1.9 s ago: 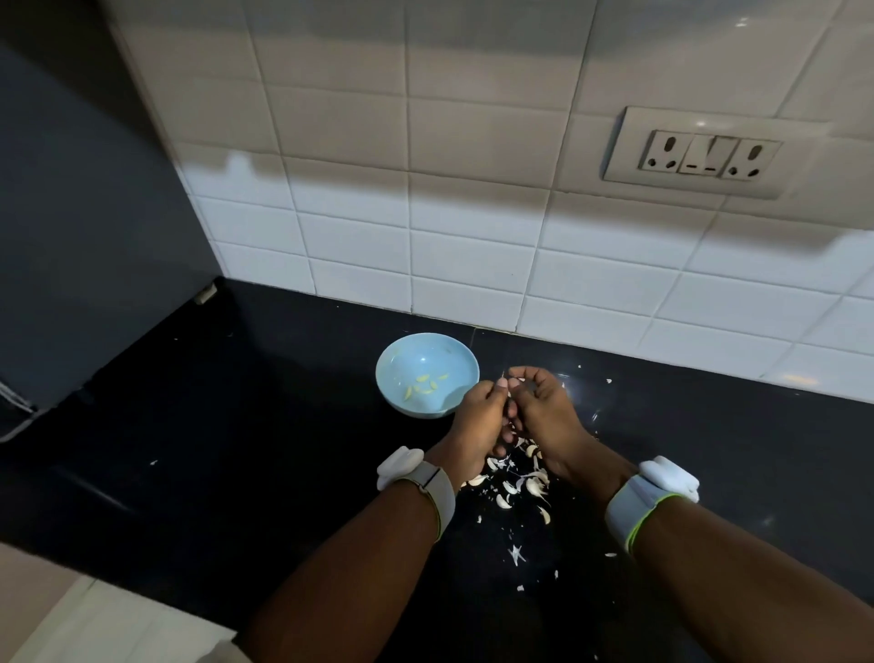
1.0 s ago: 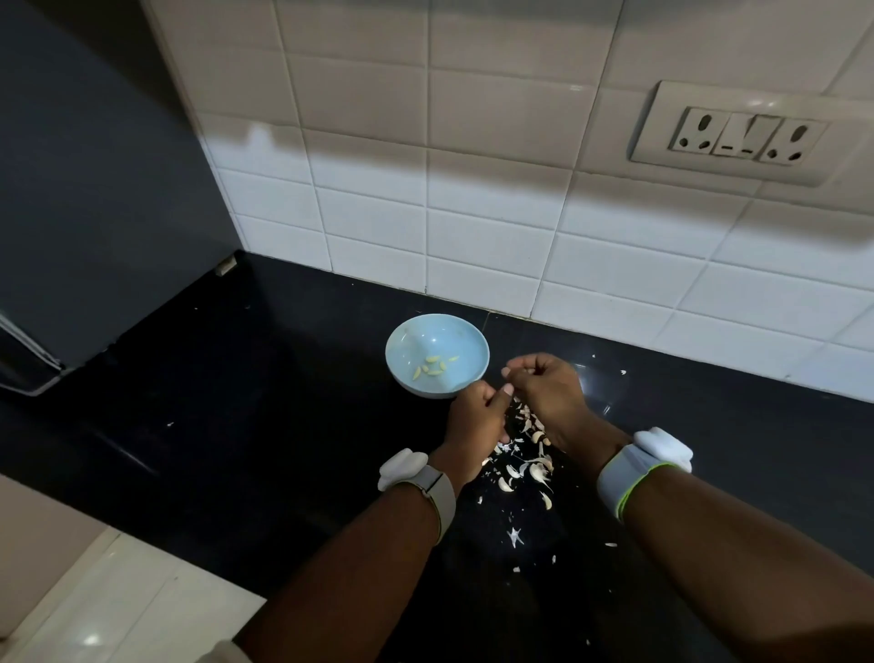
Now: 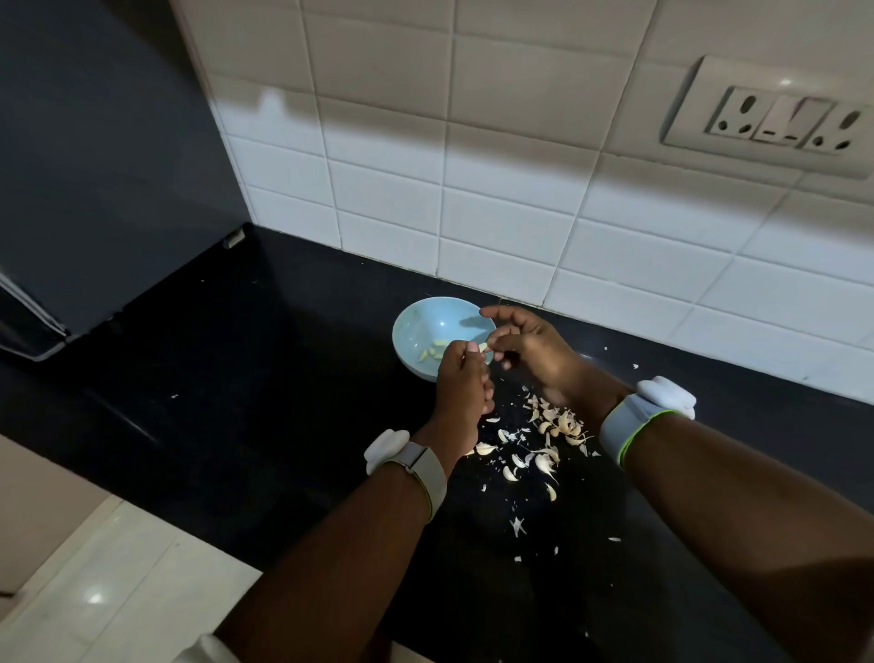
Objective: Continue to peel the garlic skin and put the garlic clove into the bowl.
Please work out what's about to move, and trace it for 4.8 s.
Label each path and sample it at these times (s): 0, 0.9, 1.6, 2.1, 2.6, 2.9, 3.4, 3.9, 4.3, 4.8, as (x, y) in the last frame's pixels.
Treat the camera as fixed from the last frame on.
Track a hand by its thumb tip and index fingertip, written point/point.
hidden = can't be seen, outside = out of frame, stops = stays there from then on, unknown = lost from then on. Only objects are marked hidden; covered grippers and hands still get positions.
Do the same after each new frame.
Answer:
pale garlic clove: hidden hidden hidden (557, 392) (614, 408) (629, 419) (628, 418) (628, 418) (611, 387) (612, 366)
left hand: (471, 348)/(484, 362) (457, 341)/(467, 373) (529, 405)/(522, 412) (526, 402)/(522, 411) (560, 408)/(556, 413) (573, 402)/(570, 409) (587, 398)/(583, 406) (595, 394)/(593, 405) (610, 384)/(609, 392) (608, 364)/(607, 368)
right hand: (493, 347)/(481, 320) (477, 342)/(466, 332) (558, 414)/(545, 413) (562, 397)/(564, 396) (616, 416)/(614, 416) (630, 423)/(631, 428) (634, 429)/(629, 422) (635, 418)/(630, 420) (614, 393)/(606, 387) (615, 376)/(605, 369)

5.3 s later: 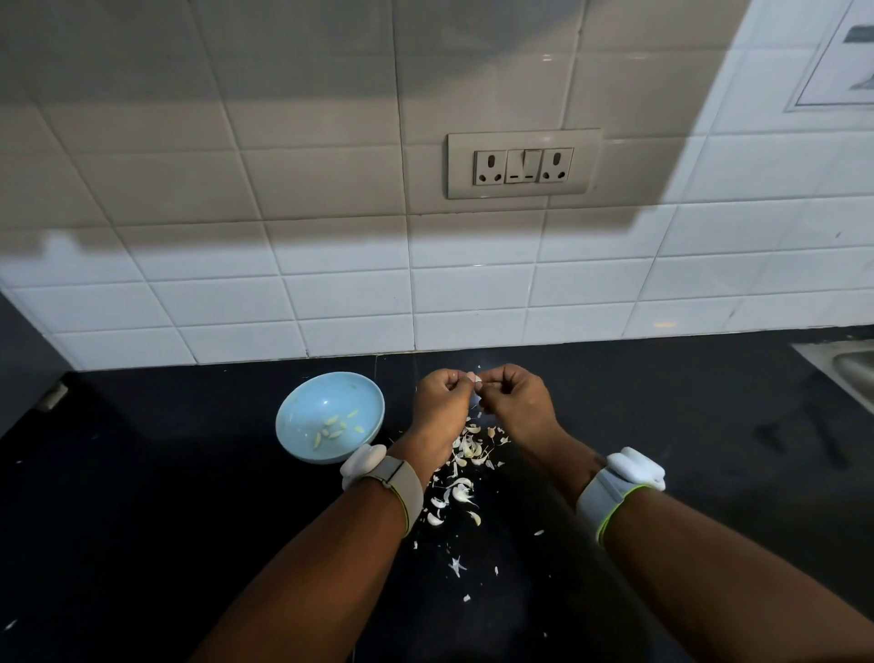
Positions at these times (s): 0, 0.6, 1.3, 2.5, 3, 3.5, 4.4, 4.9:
pale garlic clove: (474, 379) (484, 376) (481, 384) (494, 370) (494, 378) (483, 386) (479, 375) (485, 380)
left hand: (469, 375)/(476, 385) (472, 403)/(474, 410) (481, 384)/(484, 383) (488, 391)/(491, 393) (472, 397)/(474, 397) (483, 385)/(484, 390) (477, 380)/(480, 386) (463, 363)/(466, 396)
right hand: (479, 384)/(478, 384) (483, 384)/(487, 380) (488, 389)/(483, 390) (495, 372)/(495, 365) (498, 382)/(491, 376) (492, 392)/(481, 386) (483, 380)/(474, 374) (489, 379)/(483, 381)

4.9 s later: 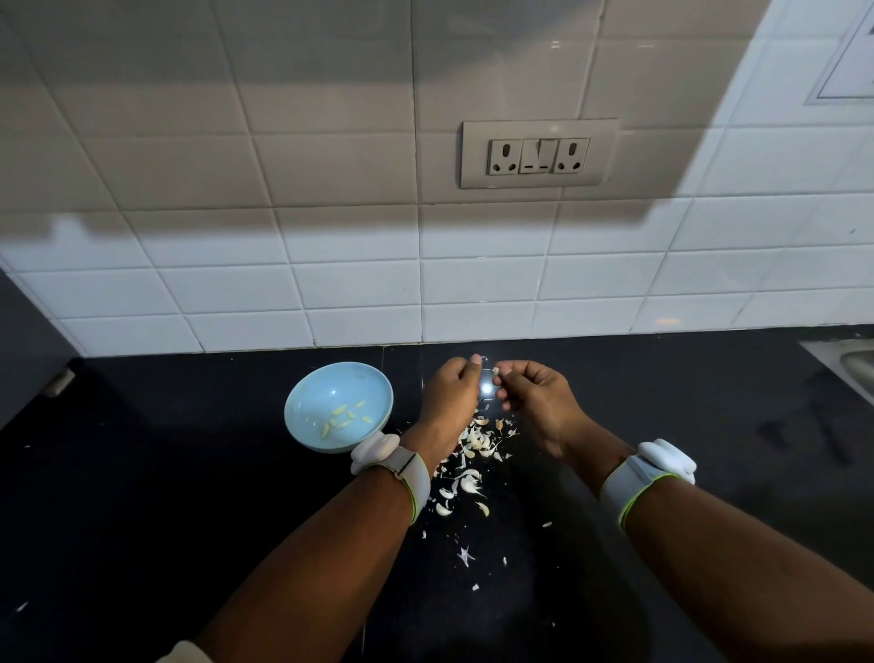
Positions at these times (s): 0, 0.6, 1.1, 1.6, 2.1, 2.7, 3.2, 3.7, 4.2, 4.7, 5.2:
pale garlic clove: (496, 372) (491, 368) (511, 391) (530, 436) (518, 427) (502, 416) (506, 403) (508, 399) (502, 400) (500, 395) (493, 394)
left hand: (475, 354)/(476, 387) (481, 356)/(488, 380) (478, 396)/(491, 411) (484, 407)/(477, 430) (499, 421)/(500, 430) (499, 414)/(505, 427) (489, 413)/(482, 409) (492, 399)/(478, 421) (494, 395)/(501, 409) (492, 389)/(495, 399) (489, 387)/(488, 401)
right hand: (500, 371)/(494, 373) (498, 368)/(489, 374) (514, 401)/(511, 401) (536, 441)/(532, 441) (532, 440)/(528, 437) (510, 419)/(499, 417) (511, 407)/(501, 402) (511, 407)/(514, 402) (505, 405)/(511, 405) (517, 398)/(529, 408) (497, 395)/(494, 411)

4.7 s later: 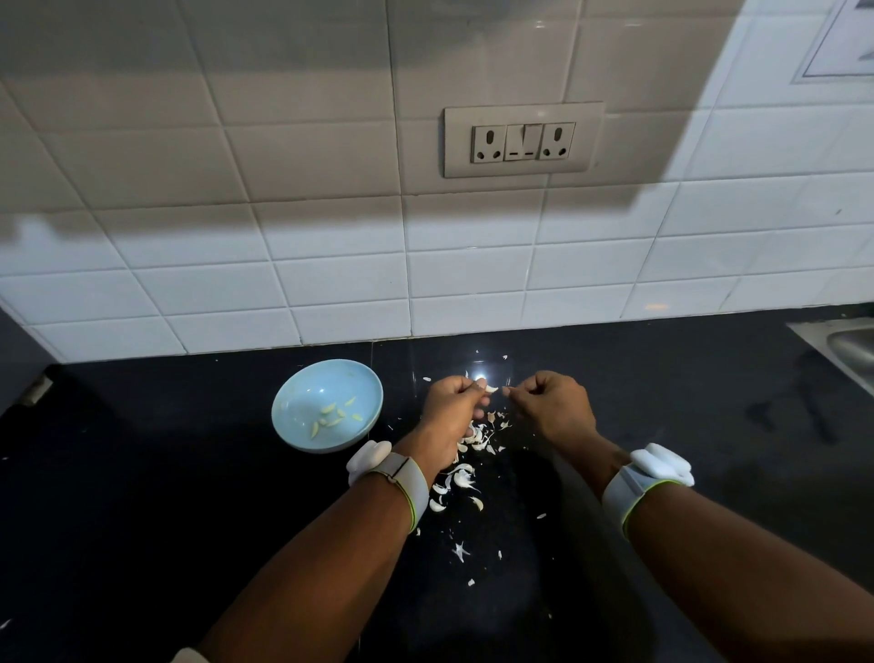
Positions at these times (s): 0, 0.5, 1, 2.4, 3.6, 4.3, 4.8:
pale garlic clove: (490, 388) (483, 388) (493, 390) (490, 384) (470, 374) (477, 368) (477, 370)
left hand: (482, 383)/(486, 392) (480, 380)/(479, 394) (481, 385)/(487, 391) (482, 382)/(483, 384) (462, 373)/(468, 376) (478, 368)/(481, 375) (475, 373)/(480, 374)
right hand: (508, 391)/(520, 400) (488, 389)/(485, 405) (508, 384)/(499, 391) (495, 382)/(484, 392) (489, 388)/(489, 381) (488, 372)/(479, 375) (486, 369)/(476, 372)

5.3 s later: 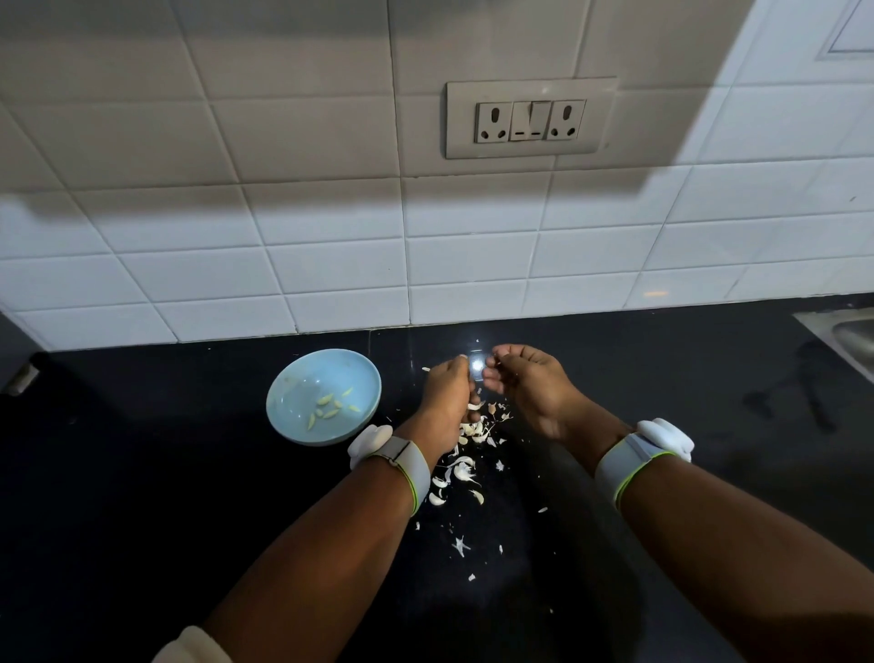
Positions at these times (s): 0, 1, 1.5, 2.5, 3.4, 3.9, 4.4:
pale garlic clove: hidden hidden hidden (453, 378) (456, 354) (457, 350) (459, 365)
left hand: (464, 364)/(478, 373) (436, 397)/(428, 411) (419, 391)/(425, 391) (448, 355)/(453, 381) (446, 351)/(453, 360) (453, 344)/(462, 366) (456, 358)/(456, 375)
right hand: (499, 355)/(492, 354) (486, 390)/(485, 393) (470, 389)/(467, 393) (455, 372)/(458, 395) (463, 364)/(459, 356) (464, 348)/(466, 363) (482, 358)/(477, 367)

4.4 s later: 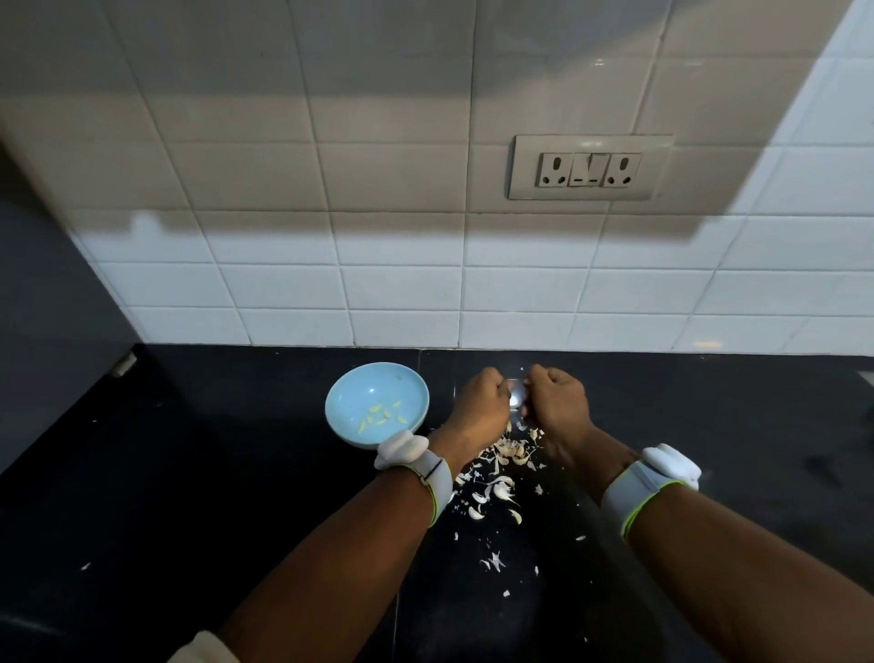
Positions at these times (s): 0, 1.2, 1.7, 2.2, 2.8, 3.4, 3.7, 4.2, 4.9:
pale garlic clove: (508, 385) (495, 388) (484, 380) (467, 385) hidden hidden hidden hidden hidden
curved unpeeled garlic clove: (503, 491) (503, 491) (503, 491) (503, 491) (503, 491) (503, 491) (501, 490) (505, 474) (498, 430)
left hand: (505, 378)/(504, 394) (492, 385)/(495, 388) (484, 373)/(481, 382) (455, 366)/(466, 389) (373, 370)/(380, 401) (470, 415)/(473, 431) (471, 422)/(473, 439) (480, 433)/(479, 445) (482, 427)/(482, 441)
right hand: (530, 381)/(525, 388) (510, 374)/(500, 362) (492, 378)/(483, 380) (477, 378)/(468, 381) (412, 406)/(404, 411) (493, 474)/(496, 471) (500, 490)/(501, 481) (512, 450)/(507, 447) (504, 432)/(505, 437)

